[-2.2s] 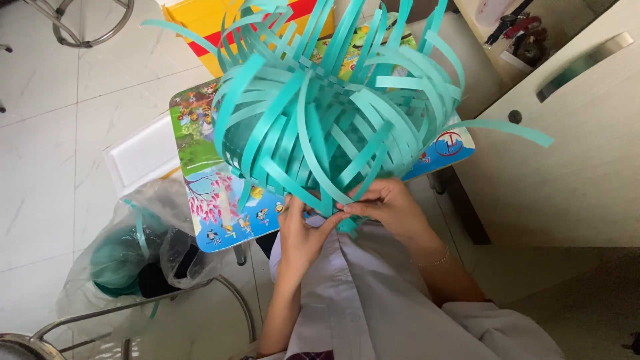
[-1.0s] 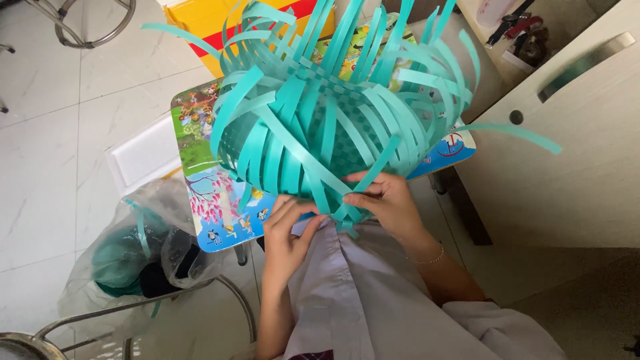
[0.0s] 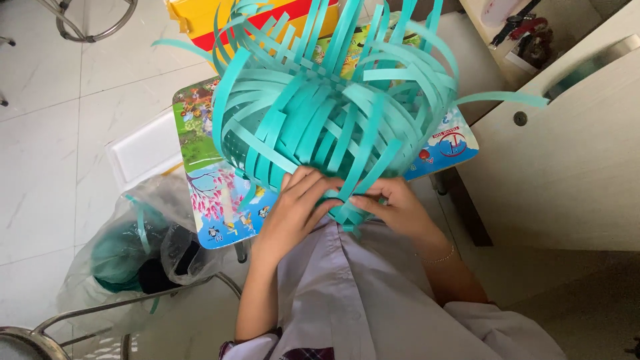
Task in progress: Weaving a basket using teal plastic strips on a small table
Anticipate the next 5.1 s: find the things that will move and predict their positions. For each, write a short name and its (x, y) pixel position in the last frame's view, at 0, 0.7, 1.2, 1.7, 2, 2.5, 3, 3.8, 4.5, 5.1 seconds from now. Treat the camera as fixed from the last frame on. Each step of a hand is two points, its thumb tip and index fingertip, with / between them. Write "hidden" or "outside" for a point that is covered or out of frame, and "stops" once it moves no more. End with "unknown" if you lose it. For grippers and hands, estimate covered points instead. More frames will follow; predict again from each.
left hand: (341, 198)/(345, 188) (342, 208)/(342, 203) (346, 206)/(338, 204) (349, 208)/(338, 214) (347, 206)/(337, 214) (337, 198)/(329, 208) (338, 200)/(328, 207) (344, 204)/(336, 211) (345, 201)/(337, 208) (351, 204)/(340, 204)
right hand: (362, 201)/(354, 198) (366, 206)/(361, 179) (357, 200)/(366, 188) (372, 179)/(368, 169) (364, 187)/(364, 178) (384, 209)/(391, 212) (398, 223)/(395, 227) (361, 177)/(365, 172) (356, 192)/(348, 189) (348, 194)/(355, 195)

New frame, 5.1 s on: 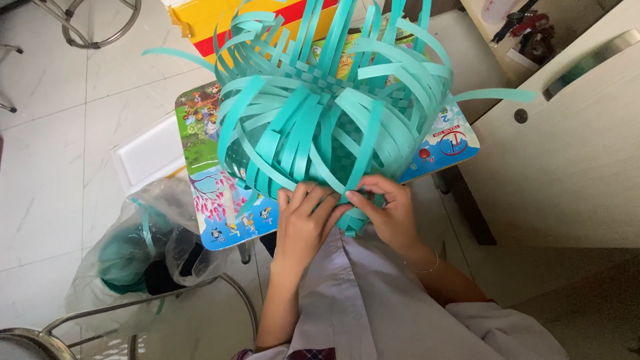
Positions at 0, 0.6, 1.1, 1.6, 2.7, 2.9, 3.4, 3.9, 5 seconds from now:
left hand: (351, 202)/(340, 203) (330, 185)/(336, 183) (327, 198)/(324, 201) (331, 199)/(309, 169) (330, 198)/(318, 175) (342, 213)/(320, 178) (348, 204)/(324, 200) (324, 198)/(323, 175) (333, 185)/(294, 149)
right hand: (348, 192)/(354, 193) (359, 192)/(368, 202) (360, 198)/(369, 193) (364, 199)/(375, 186) (362, 195)/(376, 184) (365, 195)/(379, 181) (363, 192)/(421, 153) (362, 201)/(421, 161) (360, 200)/(401, 150)

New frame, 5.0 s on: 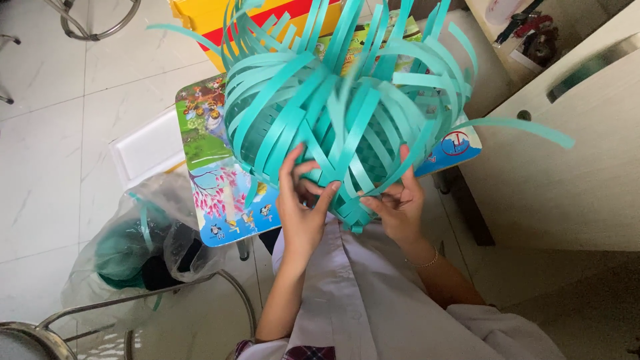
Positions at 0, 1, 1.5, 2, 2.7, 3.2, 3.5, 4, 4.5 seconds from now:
left hand: (335, 183)/(297, 147) (345, 201)/(336, 199) (343, 184)/(345, 183) (344, 180)/(352, 160) (353, 185)/(362, 171) (342, 177)/(345, 168) (325, 168)/(327, 162) (305, 178)/(252, 150) (348, 220)/(352, 199)
right hand: (361, 199)/(403, 148) (360, 191)/(397, 143) (360, 195)/(397, 148) (365, 193)/(425, 148) (362, 169)/(361, 138) (370, 162)/(365, 151) (383, 165)/(379, 156) (389, 166)/(383, 159) (381, 168)/(377, 164)

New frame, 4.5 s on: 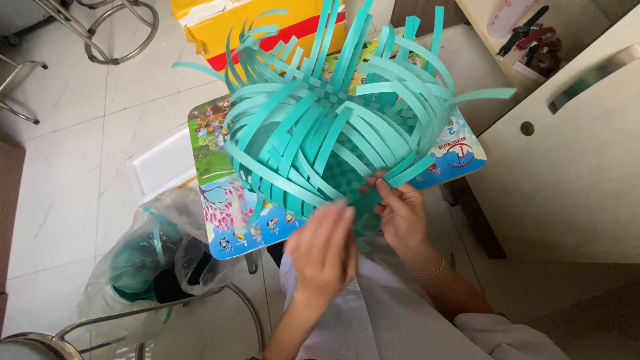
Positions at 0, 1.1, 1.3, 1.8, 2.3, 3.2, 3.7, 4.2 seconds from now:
left hand: (346, 233)/(348, 212) (349, 213)/(335, 216) (348, 211)/(336, 217) (350, 209)/(328, 215) (350, 196)/(332, 208) (347, 192)/(333, 203) (347, 189)/(333, 200) (356, 199)/(341, 209)
right hand: (380, 181)/(376, 178) (400, 182)/(391, 179) (382, 187)/(382, 173) (374, 198)/(376, 183) (404, 200)/(395, 204) (421, 206)/(403, 213) (419, 209)/(405, 212) (410, 197)/(397, 204)

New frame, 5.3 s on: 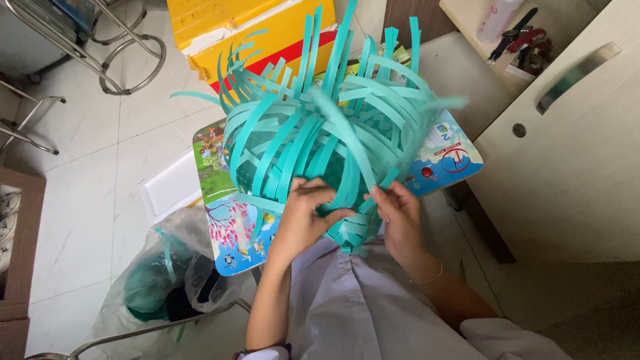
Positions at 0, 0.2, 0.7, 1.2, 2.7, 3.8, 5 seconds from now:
left hand: (353, 214)/(330, 214) (350, 216)/(334, 215) (356, 217)/(344, 208) (349, 203)/(349, 184) (339, 197)/(335, 201) (350, 216)/(339, 193) (324, 224)/(320, 202)
right hand: (375, 190)/(374, 193) (366, 192)/(373, 194) (373, 201)/(371, 194) (365, 199)/(361, 190) (361, 199)/(358, 187) (365, 207)/(364, 192) (380, 209)/(384, 197)

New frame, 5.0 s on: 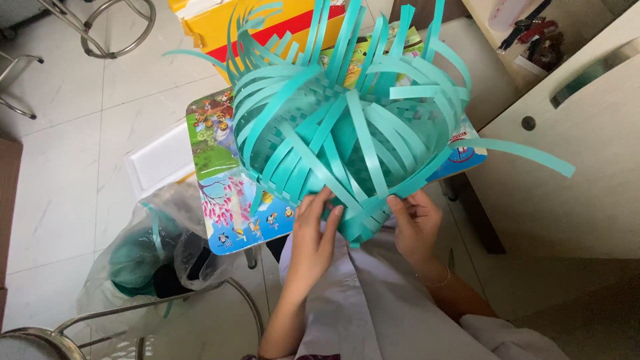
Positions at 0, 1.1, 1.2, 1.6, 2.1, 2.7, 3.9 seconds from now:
partly woven teal plastic strip basket: (346, 130) (339, 144) (342, 145) (333, 146) (338, 145) (340, 147) (345, 138)
left hand: (336, 208)/(331, 184) (307, 212)/(280, 202) (303, 221)/(298, 224) (313, 225)/(318, 202) (310, 221)/(286, 191) (315, 222)/(288, 205) (334, 206)/(330, 191)
right hand: (390, 195)/(394, 183) (379, 218)/(378, 208) (370, 216)/(381, 232) (357, 224)/(366, 238) (368, 226)/(369, 213) (372, 220)/(371, 214) (391, 186)/(385, 181)

